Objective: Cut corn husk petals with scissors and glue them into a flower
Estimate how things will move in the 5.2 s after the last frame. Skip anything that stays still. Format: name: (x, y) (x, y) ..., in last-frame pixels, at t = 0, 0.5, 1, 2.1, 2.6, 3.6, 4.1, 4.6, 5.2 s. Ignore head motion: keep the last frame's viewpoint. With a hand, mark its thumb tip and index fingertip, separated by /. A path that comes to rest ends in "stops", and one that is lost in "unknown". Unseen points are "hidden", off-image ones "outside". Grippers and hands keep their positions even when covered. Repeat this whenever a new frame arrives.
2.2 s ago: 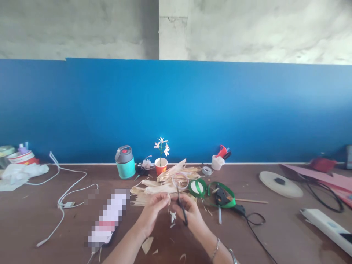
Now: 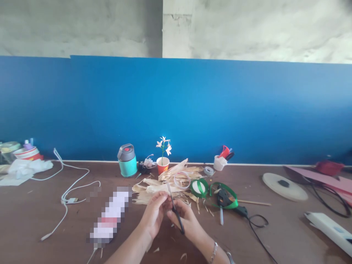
right hand: (166, 216)/(169, 212) (166, 216)/(170, 211) (165, 217)/(171, 214) (165, 215)/(171, 216) (167, 215)/(171, 215) (166, 216)/(171, 216) stops

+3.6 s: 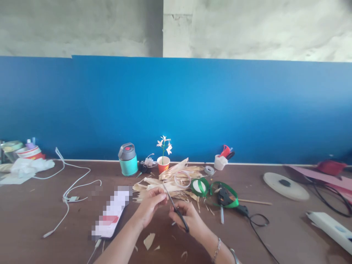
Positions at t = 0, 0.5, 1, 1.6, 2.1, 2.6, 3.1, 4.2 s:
black-handled scissors: (175, 208) (175, 209) (175, 210) (175, 210) (183, 199) (187, 195) (184, 201) (181, 198)
small corn husk petal: (166, 194) (166, 195) (165, 196) (164, 197) (165, 195) (167, 195) (175, 202) (175, 199)
left hand: (168, 195)/(165, 199) (168, 196)/(164, 199) (167, 197)/(163, 199) (166, 198)/(163, 200) (166, 194)/(161, 197) (167, 194)/(163, 195) (175, 201)/(171, 204) (174, 205)/(177, 206)
right hand: (166, 214)/(172, 215) (167, 215)/(172, 216) (169, 216)/(172, 217) (169, 217)/(173, 217) (178, 203)/(182, 197) (185, 200)/(189, 198) (175, 205)/(179, 195) (181, 209)/(177, 198)

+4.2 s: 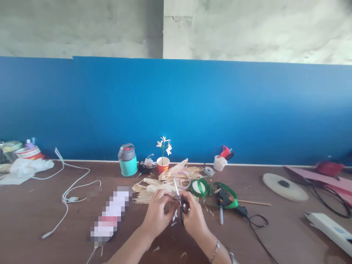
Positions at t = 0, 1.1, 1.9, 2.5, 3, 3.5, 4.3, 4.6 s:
black-handled scissors: (180, 199) (179, 200) (179, 205) (185, 201) (185, 200) (180, 202) (175, 208) (175, 208)
small corn husk petal: (174, 199) (174, 199) (173, 201) (174, 199) (175, 202) (170, 195) stops
left hand: (174, 206)/(176, 207) (175, 203)/(177, 205) (178, 200)/(179, 207) (176, 199)/(174, 207) (174, 198)/(174, 207) (171, 195)/(169, 201) (169, 194)/(167, 199) (169, 194)/(167, 200)
right hand: (181, 210)/(176, 198) (186, 213)/(177, 198) (187, 215)/(177, 199) (175, 205)/(179, 196) (176, 204)/(180, 196) (173, 206)/(174, 202) (170, 213)/(170, 210) (171, 213)/(171, 210)

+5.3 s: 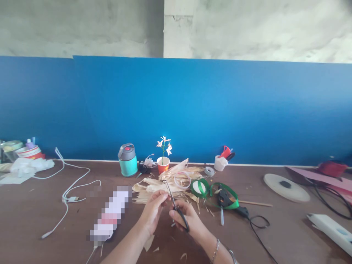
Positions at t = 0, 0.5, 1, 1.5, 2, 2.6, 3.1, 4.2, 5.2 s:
black-handled scissors: (176, 208) (176, 208) (176, 208) (175, 208) (175, 209) (177, 207) (192, 192) stops
small corn husk petal: (168, 194) (168, 194) (167, 194) (167, 194) (166, 195) (164, 196) (167, 193) (171, 204) (167, 212)
left hand: (169, 194)/(166, 200) (168, 194)/(165, 200) (168, 194)/(165, 200) (168, 195)/(164, 199) (167, 196)/(163, 200) (166, 196)/(162, 199) (169, 198)/(168, 195) (170, 206)/(172, 204) (165, 194)/(168, 194)
right hand: (171, 211)/(172, 212) (170, 212)/(173, 214) (169, 213)/(172, 215) (168, 213)/(172, 216) (167, 214)/(173, 216) (170, 210)/(174, 210) (192, 198)/(195, 196) (196, 201)/(196, 194) (194, 199)/(195, 193)

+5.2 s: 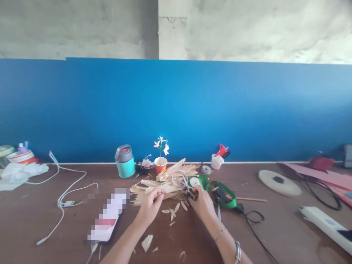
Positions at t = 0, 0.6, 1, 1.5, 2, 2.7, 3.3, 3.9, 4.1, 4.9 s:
black-handled scissors: (190, 190) (190, 190) (189, 191) (191, 192) (191, 192) (191, 192) (190, 191) (186, 194) (186, 192) (172, 207)
small corn husk petal: (172, 216) (170, 206) (170, 201) (172, 201) (173, 202) (172, 201) (169, 199) (167, 195) (165, 193) (164, 192)
left hand: (163, 195)/(166, 194) (171, 214)/(176, 216) (168, 202)/(171, 200) (168, 205)/(172, 196) (170, 204)/(172, 208) (176, 203)/(176, 204) (171, 199)/(170, 202) (166, 193)/(166, 199) (163, 190)/(164, 196) (164, 192)/(163, 198)
right hand: (192, 198)/(192, 192) (194, 197)/(194, 189) (195, 195)/(191, 192) (180, 202)/(177, 206) (178, 205)/(175, 207) (174, 202)/(174, 197) (197, 202)/(195, 191) (190, 201)/(190, 192) (185, 197)/(184, 190) (168, 214)/(169, 209)

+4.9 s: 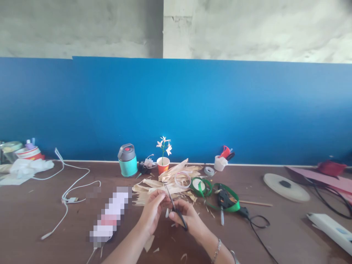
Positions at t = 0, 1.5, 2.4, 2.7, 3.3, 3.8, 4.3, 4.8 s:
black-handled scissors: (174, 208) (174, 208) (174, 209) (174, 209) (174, 210) (175, 210) (175, 208) (181, 201)
small corn husk petal: (166, 193) (165, 192) (164, 191) (164, 191) (164, 194) (164, 196) (164, 199) (175, 204)
left hand: (166, 193)/(165, 198) (167, 193)/(164, 198) (165, 192)/(162, 196) (165, 194)/(163, 197) (166, 194)/(163, 198) (166, 195)/(162, 199) (165, 194)/(162, 199) (177, 209)/(173, 206)
right hand: (170, 215)/(171, 210) (168, 213)/(171, 214) (167, 215)/(171, 214) (167, 218)/(170, 214) (167, 216)/(171, 215) (167, 217)/(171, 216) (167, 215)/(172, 213) (173, 208)/(177, 201)

